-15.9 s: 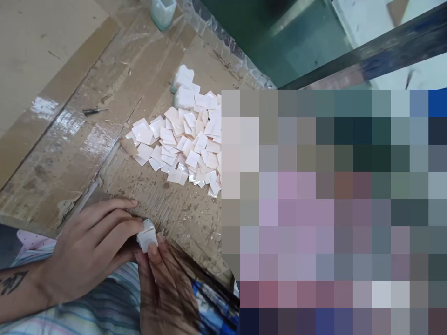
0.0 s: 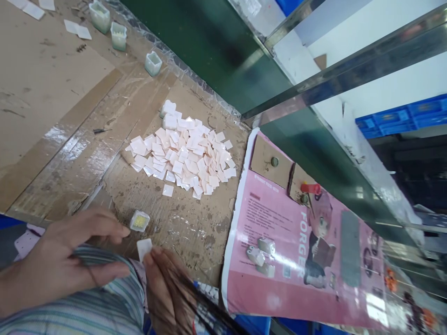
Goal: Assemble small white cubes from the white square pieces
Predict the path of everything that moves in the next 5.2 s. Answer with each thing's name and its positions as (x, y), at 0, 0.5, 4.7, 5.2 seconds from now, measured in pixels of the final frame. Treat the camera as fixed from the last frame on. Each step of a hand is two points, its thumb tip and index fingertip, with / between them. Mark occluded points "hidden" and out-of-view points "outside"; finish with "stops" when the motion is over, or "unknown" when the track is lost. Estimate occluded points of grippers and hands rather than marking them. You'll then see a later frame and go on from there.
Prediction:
small white open cube: (140, 221) (140, 226) (141, 219) (143, 211)
white square piece: hidden (142, 224) (141, 220) (142, 214)
left hand: (124, 251)/(128, 234) (131, 224)/(144, 217) (120, 242)/(132, 241) unknown

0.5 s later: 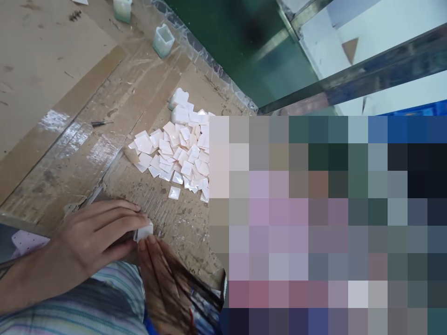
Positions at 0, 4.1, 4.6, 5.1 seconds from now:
small white open cube: (143, 234) (144, 226) (147, 219) (138, 225)
white square piece: (145, 231) (144, 226) (145, 221) (140, 224)
left hand: (133, 230)/(147, 223) (120, 248)/(133, 245) unknown
right hand: (145, 269)/(134, 247) (154, 228)/(154, 218) (150, 224)/(150, 223) (145, 229)/(149, 228)

